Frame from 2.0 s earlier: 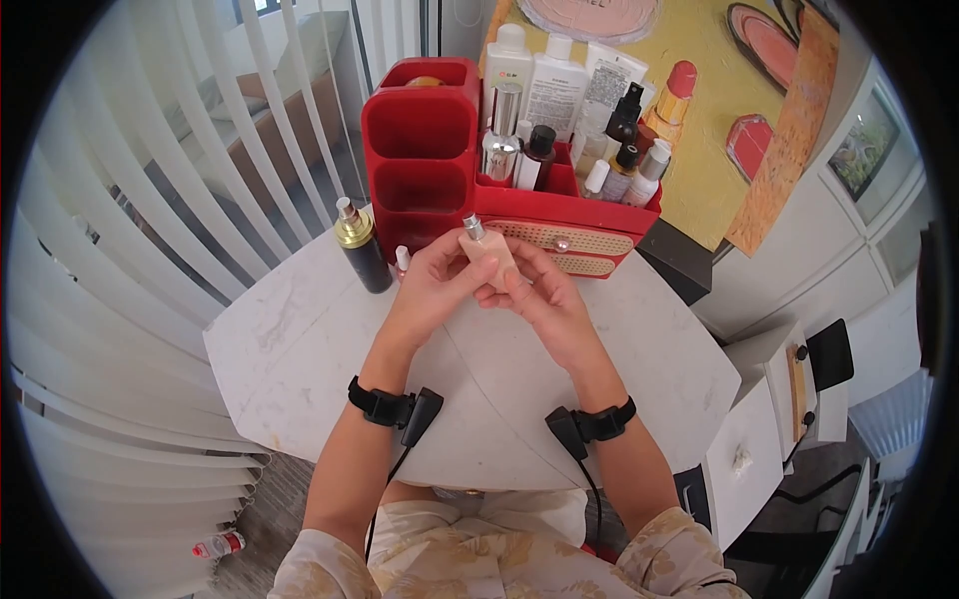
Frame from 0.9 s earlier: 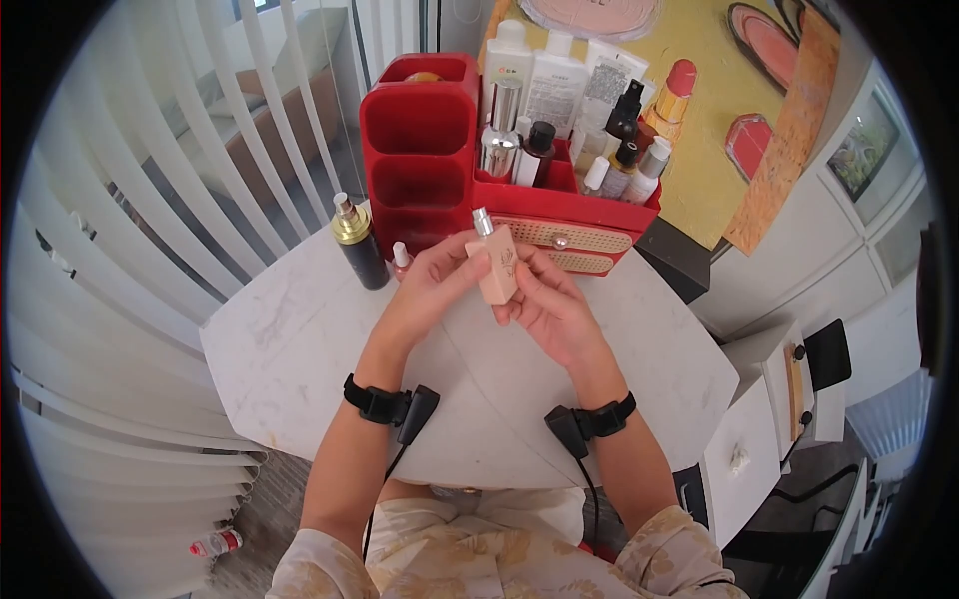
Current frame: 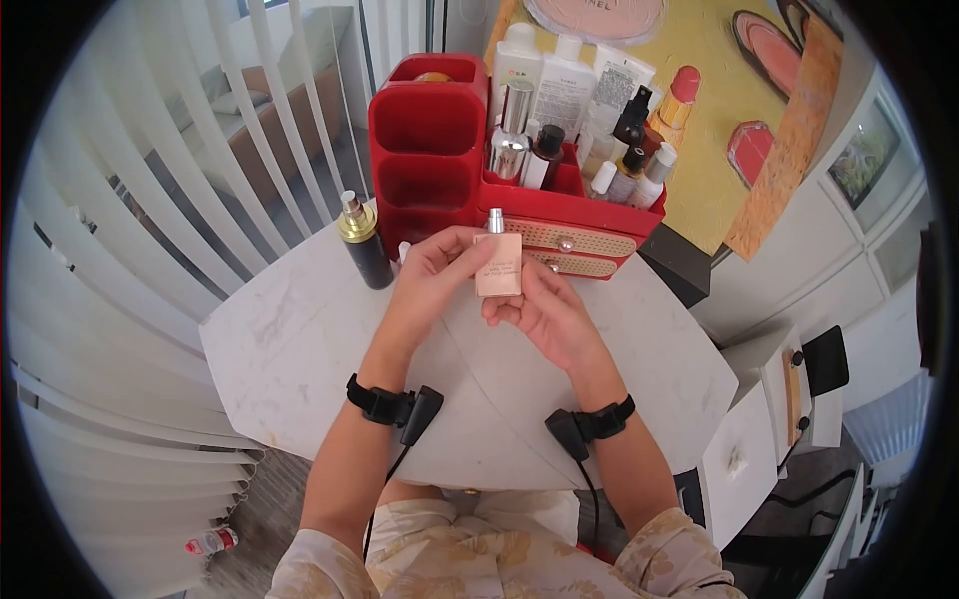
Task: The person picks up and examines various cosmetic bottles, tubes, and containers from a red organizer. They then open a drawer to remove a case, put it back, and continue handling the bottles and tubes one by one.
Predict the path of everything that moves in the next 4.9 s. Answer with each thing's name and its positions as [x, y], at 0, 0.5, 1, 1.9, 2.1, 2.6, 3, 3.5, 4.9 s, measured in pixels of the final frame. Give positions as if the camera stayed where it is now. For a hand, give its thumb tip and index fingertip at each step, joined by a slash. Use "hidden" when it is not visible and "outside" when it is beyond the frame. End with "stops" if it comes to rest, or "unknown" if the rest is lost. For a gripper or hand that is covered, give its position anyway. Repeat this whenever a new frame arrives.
peach foundation bottle with silver pump: [498, 259] [500, 260] [504, 257] [524, 294] [504, 290] [490, 294] [530, 292] [625, 126] [571, 170]
left hand: [485, 244]/[493, 241] [500, 256]/[500, 237] [502, 266]/[506, 237] [522, 303]/[516, 267] [514, 275]/[492, 271] [479, 230]/[468, 276] [409, 202]/[463, 266] [419, 204]/[475, 265] [409, 204]/[472, 263]
right hand: [527, 270]/[494, 256] [518, 273]/[492, 257] [510, 280]/[497, 247] [561, 254]/[497, 294] [562, 249]/[484, 283] [502, 286]/[469, 292] [536, 267]/[500, 274] [618, 125]/[637, 92] [573, 135]/[584, 138]

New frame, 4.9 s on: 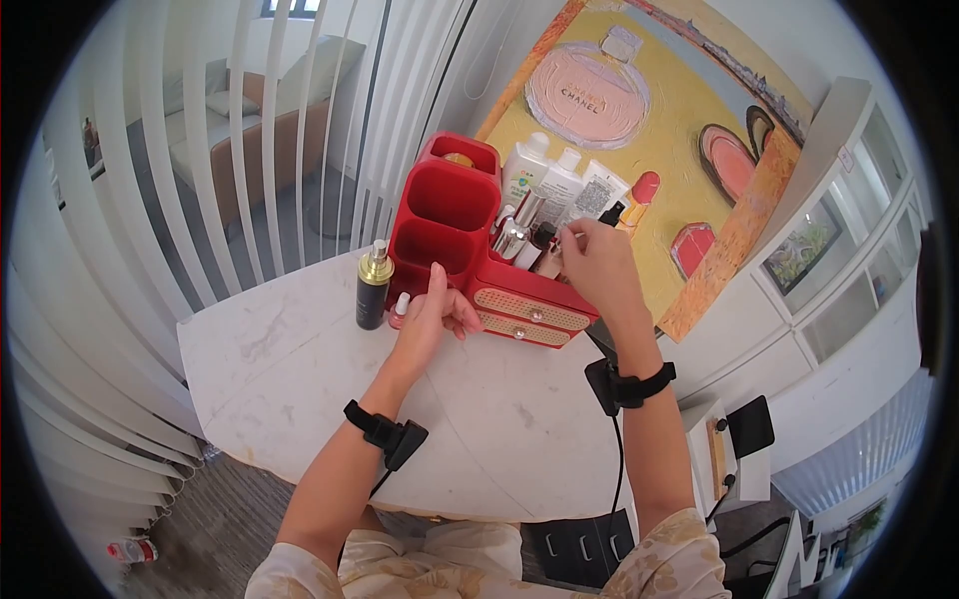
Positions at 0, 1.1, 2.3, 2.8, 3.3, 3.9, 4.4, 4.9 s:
coral nail polish with white cap: [399, 313] hidden [455, 337] [452, 337] [468, 328] [472, 314] [479, 318] [454, 334]
left hand: [432, 265]/[469, 322] [353, 276]/[398, 320] [479, 296]/[478, 308] [476, 296]/[474, 309] [471, 290]/[465, 316] [475, 305]/[485, 336] [472, 292]/[474, 327] [450, 280]/[448, 323]
right hand: [565, 235]/[570, 237] [421, 324]/[420, 303] [494, 334]/[475, 321] [478, 348]/[467, 329] [514, 324]/[486, 318] [525, 325]/[492, 303] [525, 322]/[493, 314] [512, 318]/[483, 328]

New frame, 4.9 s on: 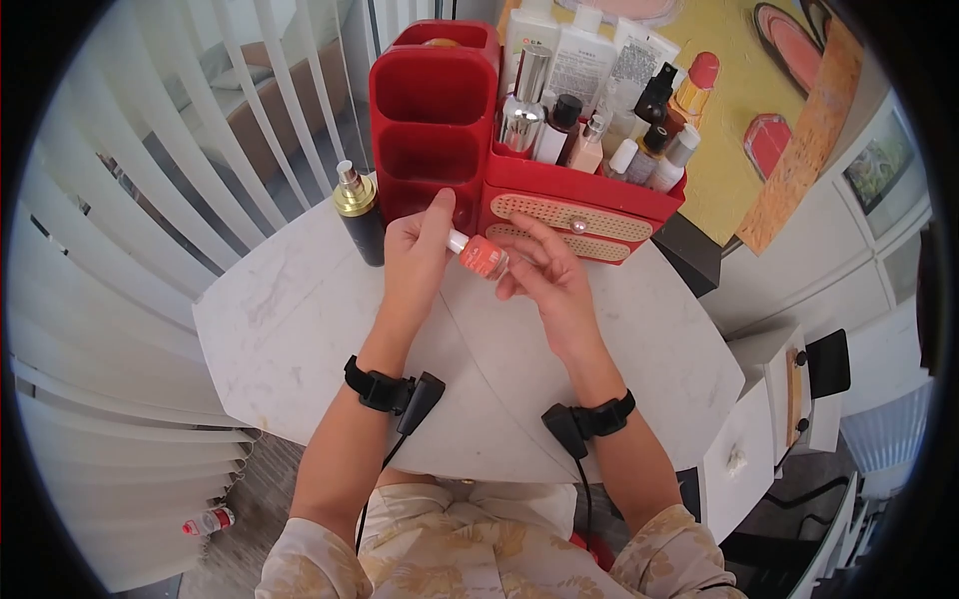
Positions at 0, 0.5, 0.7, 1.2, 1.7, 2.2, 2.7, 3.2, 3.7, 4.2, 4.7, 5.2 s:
coral nail polish with white cap: [479, 255] [477, 261] [480, 260] [477, 266] [478, 265] [480, 260] [482, 259] [483, 261] [484, 260] [483, 272] [565, 207] [597, 60]
left hand: [444, 189]/[450, 245] [450, 196]/[454, 249] [459, 195]/[464, 245] [470, 196]/[471, 246] [474, 196]/[475, 244] [472, 196]/[476, 240] [477, 199]/[477, 239] [480, 201]/[472, 241] [479, 200]/[474, 244] [444, 188]/[443, 252] [443, 185]/[448, 250] [439, 180]/[447, 250]
right hand: [537, 229]/[502, 246] [509, 253]/[495, 246] [491, 269]/[481, 246] [504, 260]/[477, 252] [504, 263]/[481, 245] [504, 261]/[480, 245] [506, 259]/[482, 244] [509, 256]/[481, 245] [514, 257]/[483, 240] [489, 289]/[464, 259] [542, 239]/[554, 191] [596, 63]/[601, 58]

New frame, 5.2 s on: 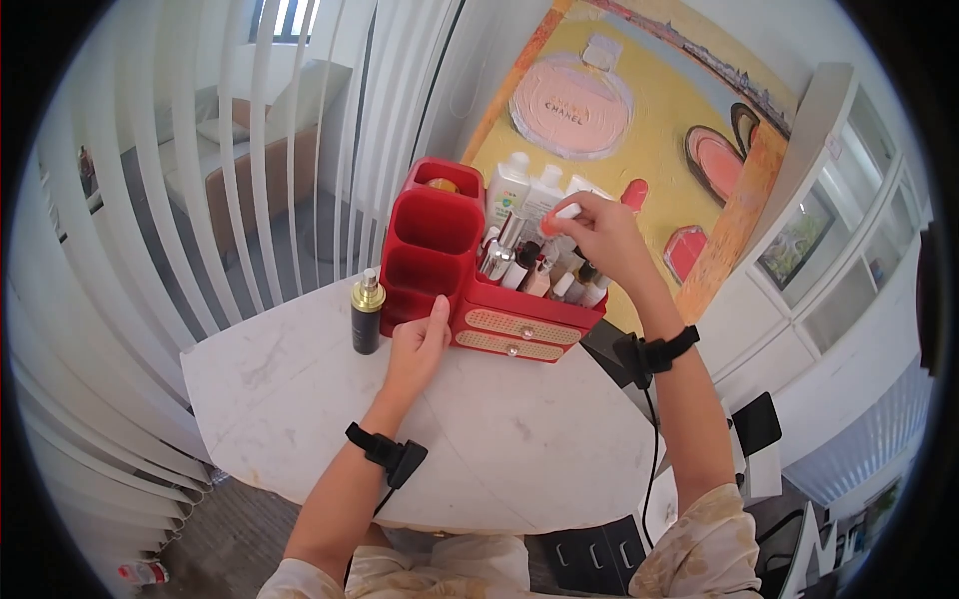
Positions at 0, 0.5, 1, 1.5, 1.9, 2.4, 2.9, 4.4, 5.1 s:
dark blue bottle with gold pump: [366, 319] [366, 319] [366, 319] [366, 319] [366, 316] [446, 298] [479, 380] [441, 356] [439, 360]
left hand: [440, 299]/[437, 350] [444, 301]/[441, 350] [444, 302]/[442, 351] [452, 313]/[449, 346] [453, 328]/[454, 308] [448, 308]/[455, 331] [448, 297]/[468, 319] [416, 291]/[427, 294] [416, 289]/[428, 302]
right hand: [557, 224]/[560, 219] [545, 243]/[539, 229] [549, 247]/[536, 238] [405, 279]/[411, 237] [360, 320]/[372, 273] [514, 227]/[455, 210] [503, 328]/[453, 340] [468, 361]/[437, 359] [457, 370]/[439, 365]

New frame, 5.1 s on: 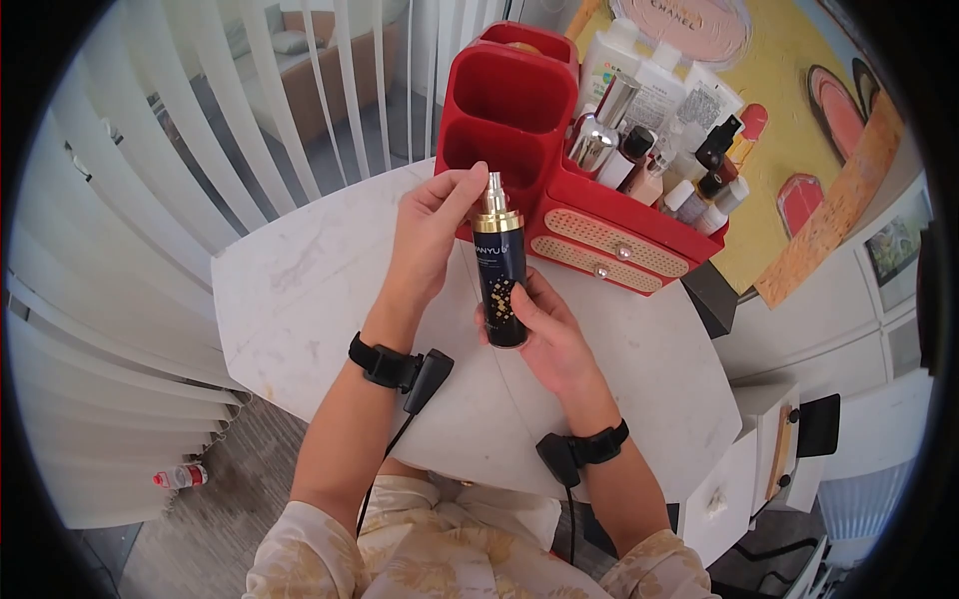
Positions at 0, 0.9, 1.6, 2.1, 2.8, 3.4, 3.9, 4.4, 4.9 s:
dark blue bottle with gold pump: [501, 268] [512, 269] [504, 271] [504, 271] [519, 275] [530, 276] [534, 273] [527, 267] [502, 251]
left hand: [474, 169]/[491, 189] [479, 170]/[502, 168] [481, 172]/[501, 176] [495, 182]/[503, 178] [484, 169]/[507, 174] [482, 171]/[481, 198] [505, 179]/[523, 194] [529, 220]/[538, 218] [504, 187]/[512, 201]
right hand: [520, 286]/[498, 274] [548, 277]/[503, 267] [512, 292]/[508, 280] [499, 299]/[513, 278] [556, 270]/[506, 271] [565, 269]/[512, 269] [573, 264]/[510, 261] [572, 266]/[503, 263] [536, 282]/[497, 268]

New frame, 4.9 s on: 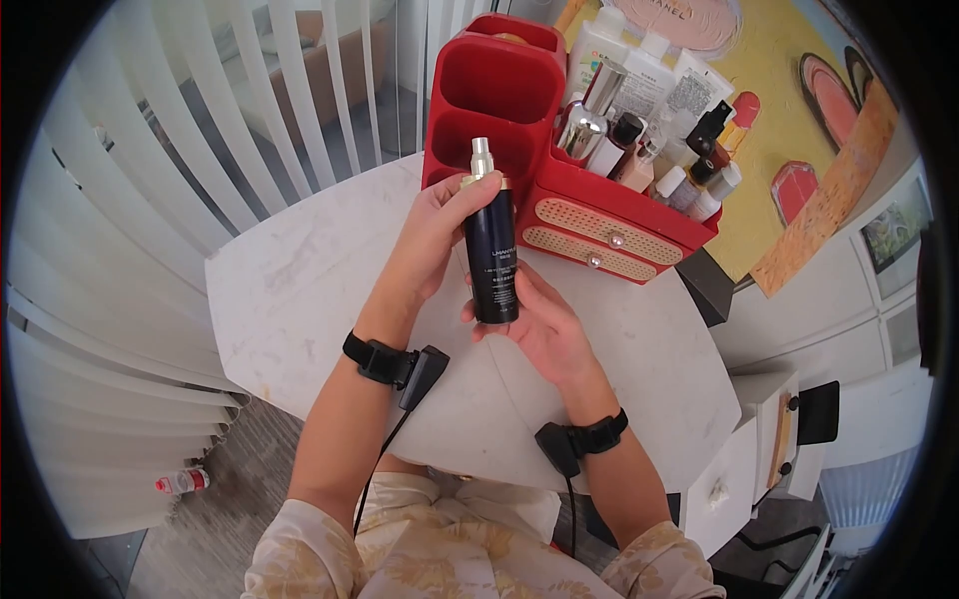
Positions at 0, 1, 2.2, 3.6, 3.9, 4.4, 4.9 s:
dark blue bottle with gold pump: [490, 241] [489, 248] [483, 247] [502, 263] [503, 259] [506, 254] [503, 262]
left hand: [491, 177]/[500, 192] [510, 190]/[493, 196] [502, 179]/[475, 199] [536, 214]/[494, 220] [519, 192]/[507, 205] [488, 164]/[535, 198] [496, 186]/[538, 214]
right hand: [526, 272]/[486, 259] [510, 271]/[475, 260] [502, 272]/[481, 248] [508, 271]/[484, 275] [546, 256]/[489, 276] [544, 262]/[485, 268] [528, 277]/[490, 277]

